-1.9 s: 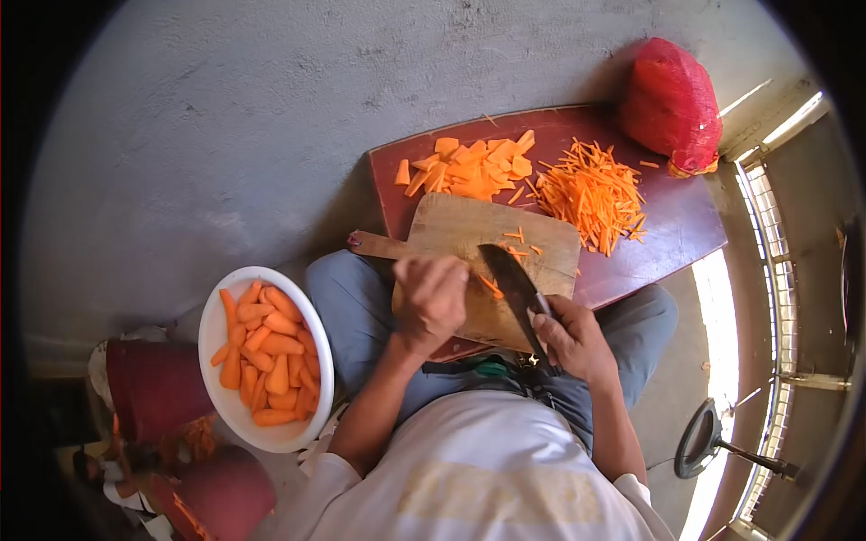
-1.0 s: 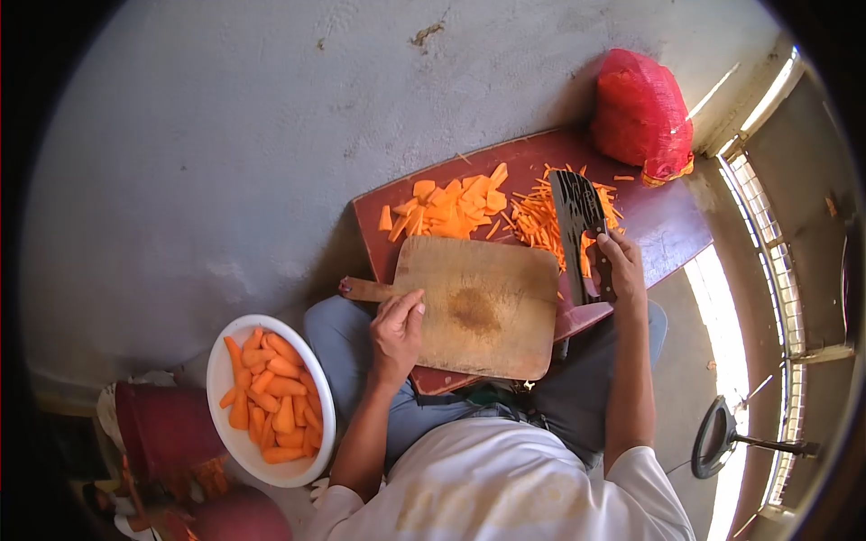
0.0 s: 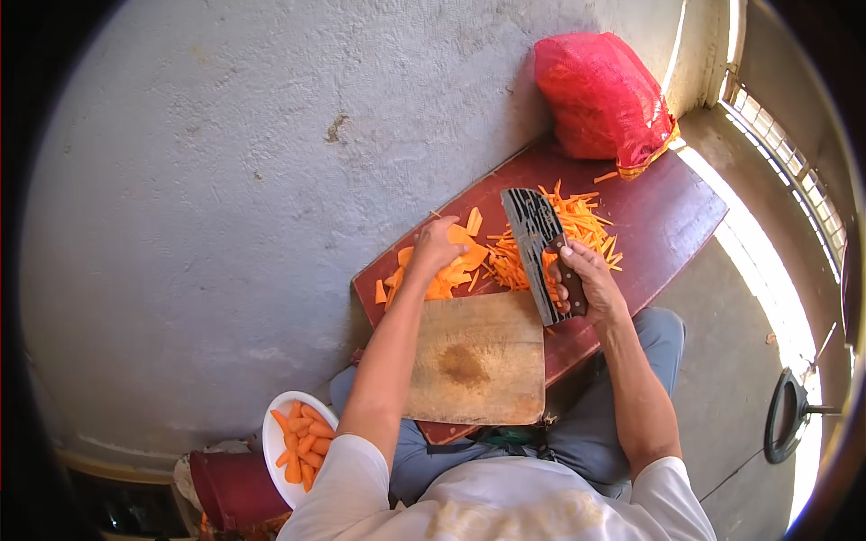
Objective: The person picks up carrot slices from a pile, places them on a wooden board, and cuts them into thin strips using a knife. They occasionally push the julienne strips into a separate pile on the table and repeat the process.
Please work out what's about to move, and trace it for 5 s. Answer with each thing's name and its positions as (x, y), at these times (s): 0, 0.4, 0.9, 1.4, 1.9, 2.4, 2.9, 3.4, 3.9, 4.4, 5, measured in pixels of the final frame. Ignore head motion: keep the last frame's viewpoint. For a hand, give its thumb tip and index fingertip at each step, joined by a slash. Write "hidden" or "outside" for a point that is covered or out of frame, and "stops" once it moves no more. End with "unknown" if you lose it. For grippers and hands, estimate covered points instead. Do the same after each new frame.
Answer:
cleaver knife with dark blade: (544, 250) (537, 255) (498, 338) (494, 362) (488, 366) (483, 372) (484, 385) (482, 384) (475, 370) (474, 376) (469, 380)
stack of broad carrot slices: (456, 235) (435, 236) (461, 350) (455, 352) (463, 357) (468, 364) stops
small carrot slices: hidden hidden (464, 375) (430, 359) (420, 359) stops
left hand: (468, 247)/(457, 220) (445, 239)/(439, 219) (459, 357)/(449, 335) (430, 359)/(423, 335) (460, 372)/(457, 350) (470, 383)/(466, 370) (465, 381)/(467, 363) (462, 386)/(469, 360) (462, 383)/(472, 361) (459, 382)/(469, 363) (456, 384)/(468, 368)
right hand: (562, 245)/(552, 249) (554, 253)/(545, 255) (514, 353)/(514, 348) (507, 386)/(513, 382) (498, 390)/(503, 381) (496, 402)/(503, 384) (498, 426)/(504, 396) (496, 426)/(498, 397) (489, 411)/(493, 392) (486, 410)/(492, 394) (477, 407)/(486, 394)

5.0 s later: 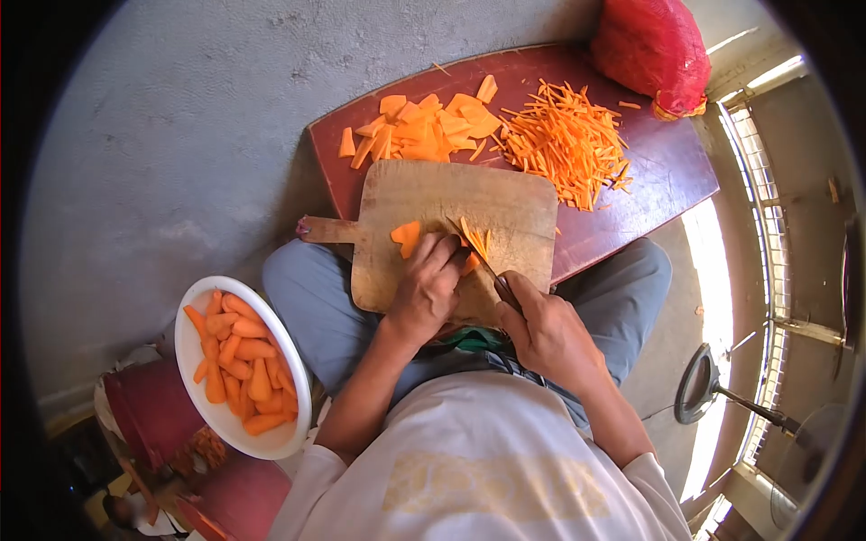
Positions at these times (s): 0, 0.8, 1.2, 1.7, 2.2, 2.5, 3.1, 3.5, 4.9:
cleaver knife with dark blade: (489, 270) (469, 250) (463, 253) (464, 250) (465, 260) (465, 256) (461, 258) (459, 262) (558, 191)
left hand: (451, 273)/(469, 254) (451, 272)/(465, 254) (441, 271)/(462, 255) (444, 273)/(459, 251) (446, 277)/(454, 257) (445, 283)/(452, 262) (448, 271)/(454, 261) (448, 277)/(450, 265) (413, 259)/(407, 228)
right hand: (497, 308)/(508, 292) (487, 296)/(494, 281) (481, 293)/(489, 277) (482, 295)/(490, 280) (479, 298)/(485, 281) (478, 294)/(484, 277) (473, 299)/(483, 284) (478, 303)/(482, 286) (574, 217)/(572, 223)

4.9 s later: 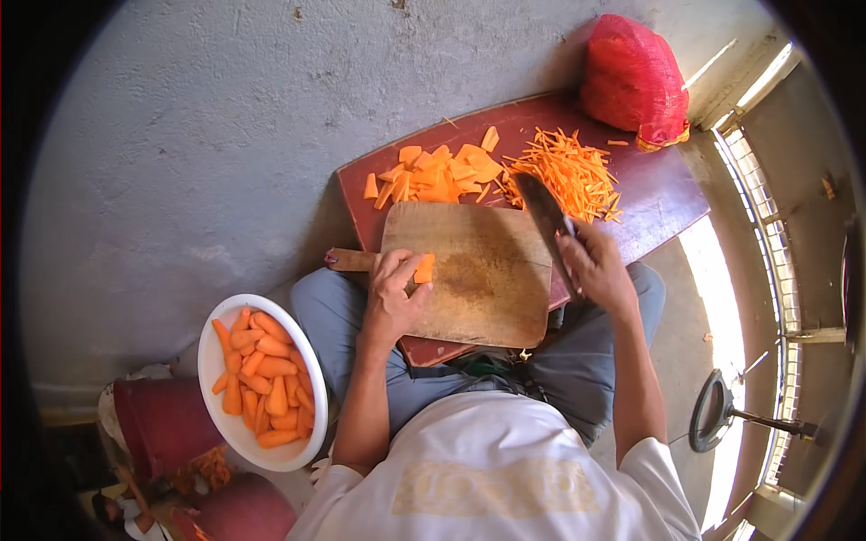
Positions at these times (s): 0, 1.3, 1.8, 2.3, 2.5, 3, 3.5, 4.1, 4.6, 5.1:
cleaver knife with dark blade: (548, 220) (489, 284) (494, 294) (484, 282) (479, 280) (482, 288) (480, 276) (528, 233) (560, 201) (575, 204)
small carrot slices: (424, 268) (478, 271) (479, 273) (479, 274) (479, 273) (479, 275) (479, 268) hidden hidden hidden
left hand: (427, 285)/(422, 258) (470, 301)/(480, 283) (472, 303)/(480, 286) (476, 307)/(477, 285) (476, 306)/(477, 288) (471, 303)/(476, 287) (467, 295)/(470, 286) (454, 280)/(453, 281) (517, 238)/(505, 209) (528, 170)/(521, 132)
right hand: (562, 241)/(562, 247) (507, 325)/(510, 303) (508, 331)/(515, 315) (500, 318)/(509, 304) (498, 321)/(505, 304) (499, 324)/(503, 304) (496, 312)/(503, 298) (545, 244)/(548, 245) (575, 220)/(565, 214) (579, 236)/(579, 215)

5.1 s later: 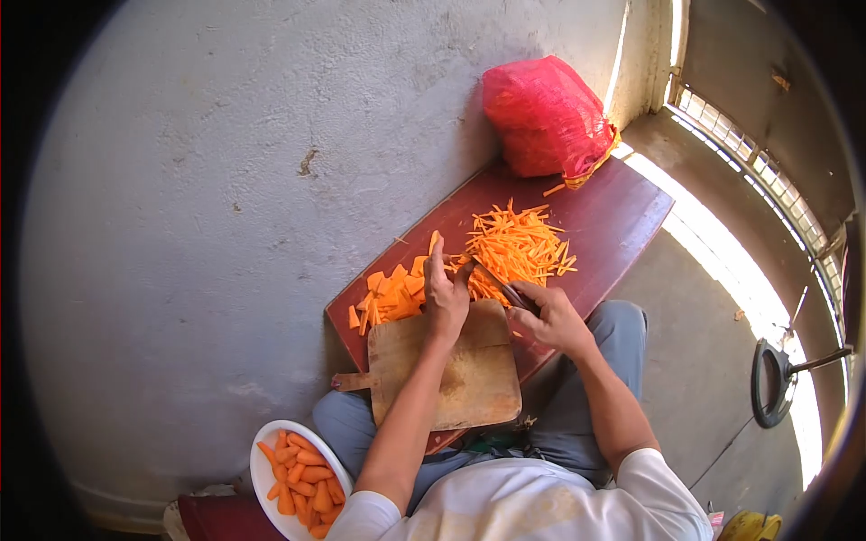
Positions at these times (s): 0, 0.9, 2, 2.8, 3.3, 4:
cleaver knife with dark blade: (501, 285) (494, 295) (485, 291) (471, 310) (465, 314) (446, 346)
stack of squarish carrot slices: hidden (437, 242) (405, 273) (416, 350) (412, 345) (409, 353)
left hand: (462, 266)/(441, 237) (454, 249)/(442, 232) (416, 280)/(413, 275) (396, 300)/(382, 281) (414, 333)/(397, 315) (418, 367)/(408, 345)
right hand: (513, 312)/(510, 292) (513, 331)/(511, 319) (510, 326)/(510, 309) (497, 341)/(499, 325) (493, 345)/(491, 325) (464, 367)/(467, 354)

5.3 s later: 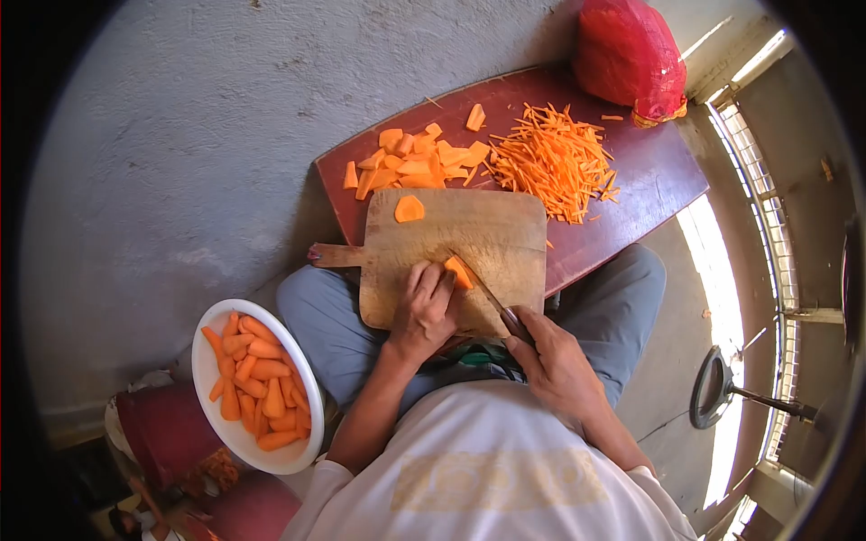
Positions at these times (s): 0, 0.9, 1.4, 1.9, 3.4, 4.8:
cleaver knife with dark blade: (491, 298) (475, 285) (473, 287) (467, 283) (464, 292) (441, 271)
left hand: (455, 293)/(453, 271) (444, 291)/(455, 271) (442, 292)/(456, 270) (438, 291)/(454, 271) (449, 294)/(450, 271) (426, 303)/(443, 282)
right hand: (512, 345)/(511, 312) (495, 329)/(497, 301) (492, 333)/(493, 309) (487, 327)/(487, 303) (485, 335)/(485, 308) (465, 315)/(465, 288)

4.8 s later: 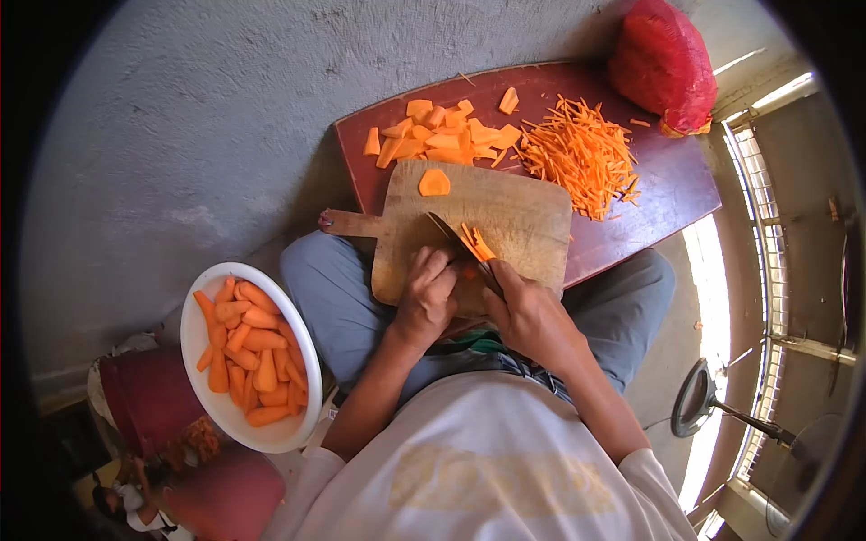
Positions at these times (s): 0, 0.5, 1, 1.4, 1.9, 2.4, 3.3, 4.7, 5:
cleaver knife with dark blade: (468, 252) (476, 265) (463, 255) (463, 258) (469, 263) (465, 260) (472, 269) (486, 263) (491, 263)
stack of squarish carrot slices: (475, 248) (475, 253) (473, 247) (473, 246) (475, 253) (475, 247) (475, 252) (465, 258) (457, 275)
left hand: (445, 284)/(466, 263) (446, 285)/(465, 264) (444, 286)/(465, 267) (443, 285)/(463, 266) (446, 285)/(459, 267) (447, 282)/(459, 263) (451, 286)/(458, 269) (439, 263)/(445, 258) (438, 260)/(437, 252)
right hand: (489, 300)/(490, 272) (494, 306)/(499, 286) (486, 299)/(487, 271) (487, 301)/(491, 278) (490, 308)/(491, 283) (490, 304)/(490, 280) (489, 310)/(493, 285) (505, 301)/(507, 270) (515, 281)/(512, 262)

